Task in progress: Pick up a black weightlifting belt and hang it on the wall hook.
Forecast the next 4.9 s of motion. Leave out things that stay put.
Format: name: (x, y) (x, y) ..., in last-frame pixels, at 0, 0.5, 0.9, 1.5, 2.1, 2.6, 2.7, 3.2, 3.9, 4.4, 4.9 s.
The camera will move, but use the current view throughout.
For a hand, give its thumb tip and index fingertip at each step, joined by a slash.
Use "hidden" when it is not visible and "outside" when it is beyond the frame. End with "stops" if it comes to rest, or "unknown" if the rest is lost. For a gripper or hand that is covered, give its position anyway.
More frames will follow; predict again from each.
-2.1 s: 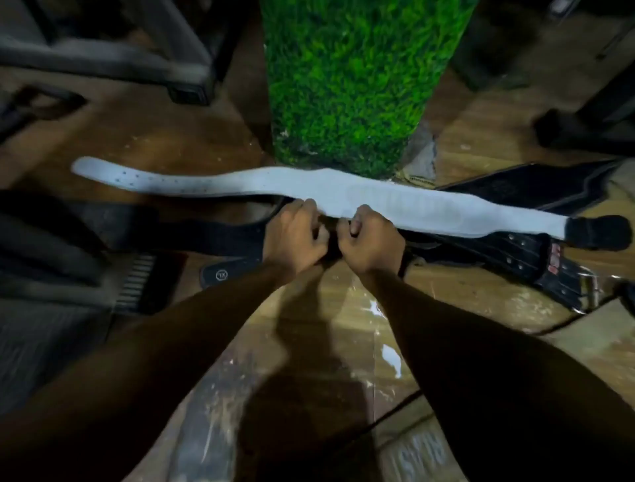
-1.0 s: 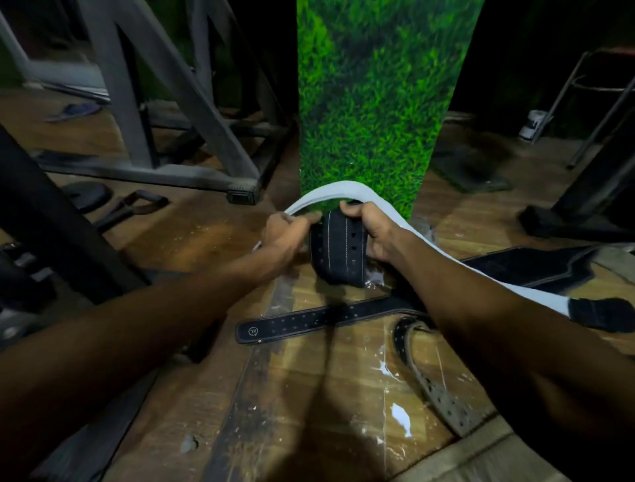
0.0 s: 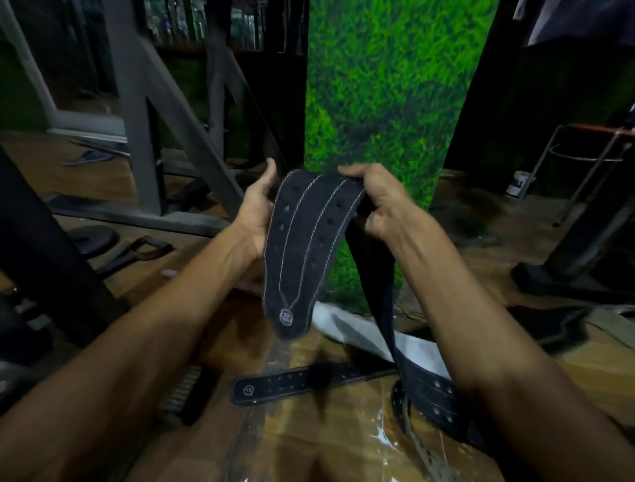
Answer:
black USI weightlifting belt: (369, 253) (379, 43) outside hidden hidden hidden hidden hidden hidden hidden hidden
left hand: (279, 162)/(316, 190) outside unknown
right hand: (334, 177)/(338, 177) outside unknown

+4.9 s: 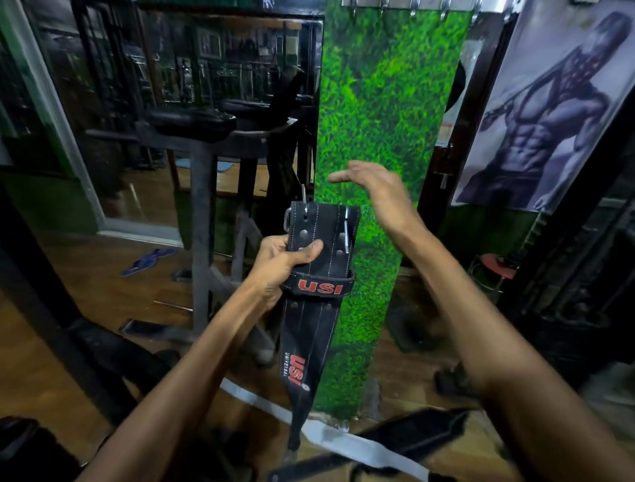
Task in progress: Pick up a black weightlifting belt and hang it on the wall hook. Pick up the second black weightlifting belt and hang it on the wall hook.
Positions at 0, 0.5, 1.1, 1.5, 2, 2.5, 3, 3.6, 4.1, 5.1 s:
black USI weightlifting belt: (305, 363) (296, 380) (298, 377) (328, 346) (393, 280) (448, 205) (458, 207) (435, 228) (435, 228) hidden
left hand: (320, 248)/(321, 244) (305, 240)/(306, 236) (306, 255)/(312, 242) (307, 192)/(316, 200) (415, 79)/(404, 92) outside (488, 27)/(483, 13) (423, 209)/(420, 196) (370, 356)/(368, 345) outside
right hand: (349, 168)/(325, 179) (324, 218)/(303, 207) (352, 198)/(349, 184) (365, 201)/(362, 189) (468, 92)/(467, 79) (563, 11)/outside (547, 24)/(549, 14) (469, 190)/(469, 195) (403, 347)/(404, 353) outside

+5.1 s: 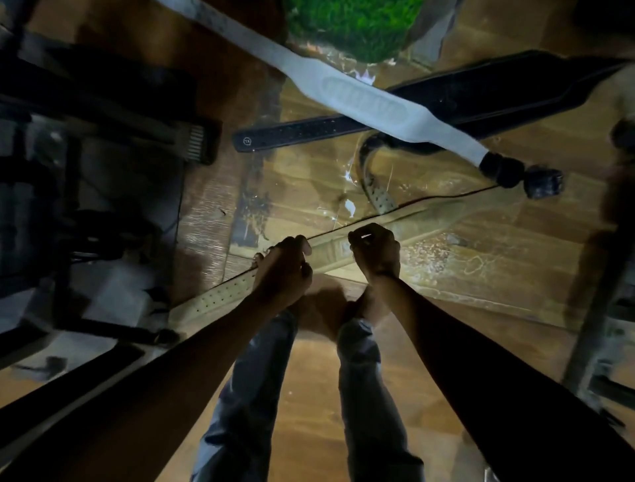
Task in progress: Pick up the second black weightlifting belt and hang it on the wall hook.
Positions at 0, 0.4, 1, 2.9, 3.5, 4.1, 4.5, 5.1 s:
black Tenstar belt with white lining: (357, 99) (357, 99) (357, 99) (360, 110) (347, 199) (421, 100) hidden hidden
plain black weightlifting belt: (466, 129) (466, 129) (466, 129) (408, 127) hidden hidden hidden hidden
left hand: (307, 266)/(309, 253) (314, 224)/(316, 216) (332, 219)/(336, 209) (294, 218)/(293, 205) (343, 186)/(339, 212) (407, 176)/(413, 159) unknown
right hand: (351, 233)/(351, 238) (361, 205)/(358, 205) (361, 205)/(366, 187) (390, 155)/(423, 118) (389, 247)/(381, 223) (588, 239)/outside unknown

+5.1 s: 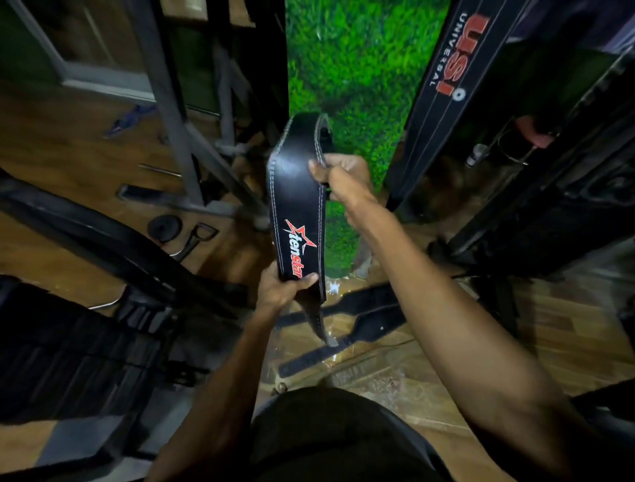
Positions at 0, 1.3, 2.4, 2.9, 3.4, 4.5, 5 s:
black Tenstar belt with white lining: (298, 234) (289, 198) (287, 238) (297, 256) (279, 256) (264, 240) (283, 218)
left hand: (317, 280)/(300, 267) (284, 171)/(296, 188) (286, 158)/(283, 142) (250, 70)/(253, 68) (272, 104)/(269, 109) (280, 66)/(266, 85) (319, 44)/(314, 53)
right hand: (309, 164)/(308, 170) (318, 190)/(307, 178) (296, 114)/(286, 123) (288, 132)/(281, 122) outside/(284, 66) (291, 13)/(292, 18) outside

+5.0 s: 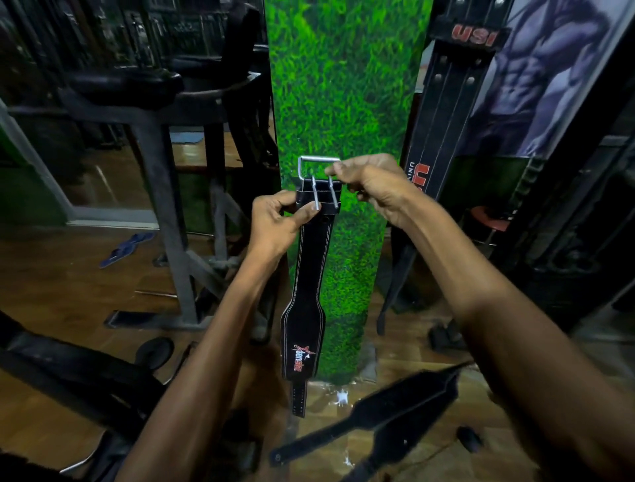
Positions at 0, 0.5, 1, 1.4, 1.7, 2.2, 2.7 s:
black Tenstar belt with white lining: (302, 343) (370, 284) (426, 219) (432, 185) (424, 193) (411, 196) (420, 197)
left hand: (317, 204)/(315, 211) (356, 93)/(355, 98) outside/(417, 10) outside outside outside outside
right hand: (334, 169)/(332, 173) (375, 87)/(376, 88) (433, 17)/outside outside outside outside outside

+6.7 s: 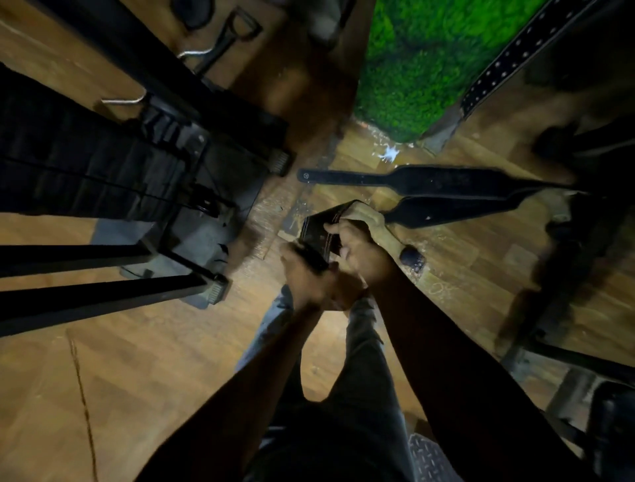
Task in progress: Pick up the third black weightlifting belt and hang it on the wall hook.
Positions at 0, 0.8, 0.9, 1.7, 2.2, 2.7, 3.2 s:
black Iron Blast belt with tan lining: (325, 231) (266, 106) (238, 69) (250, 7) (234, 99) (256, 93) (280, 131)
left hand: (333, 268)/(305, 249) (280, 143)/(288, 124) (287, 135)/(289, 97) (270, 94)/outside outside outside (254, 35)/outside
right hand: (322, 231)/(323, 229) (335, 183)/(329, 163) (322, 121)/(323, 117) (362, 101)/(340, 44) (298, 102)/(258, 5) outside outside

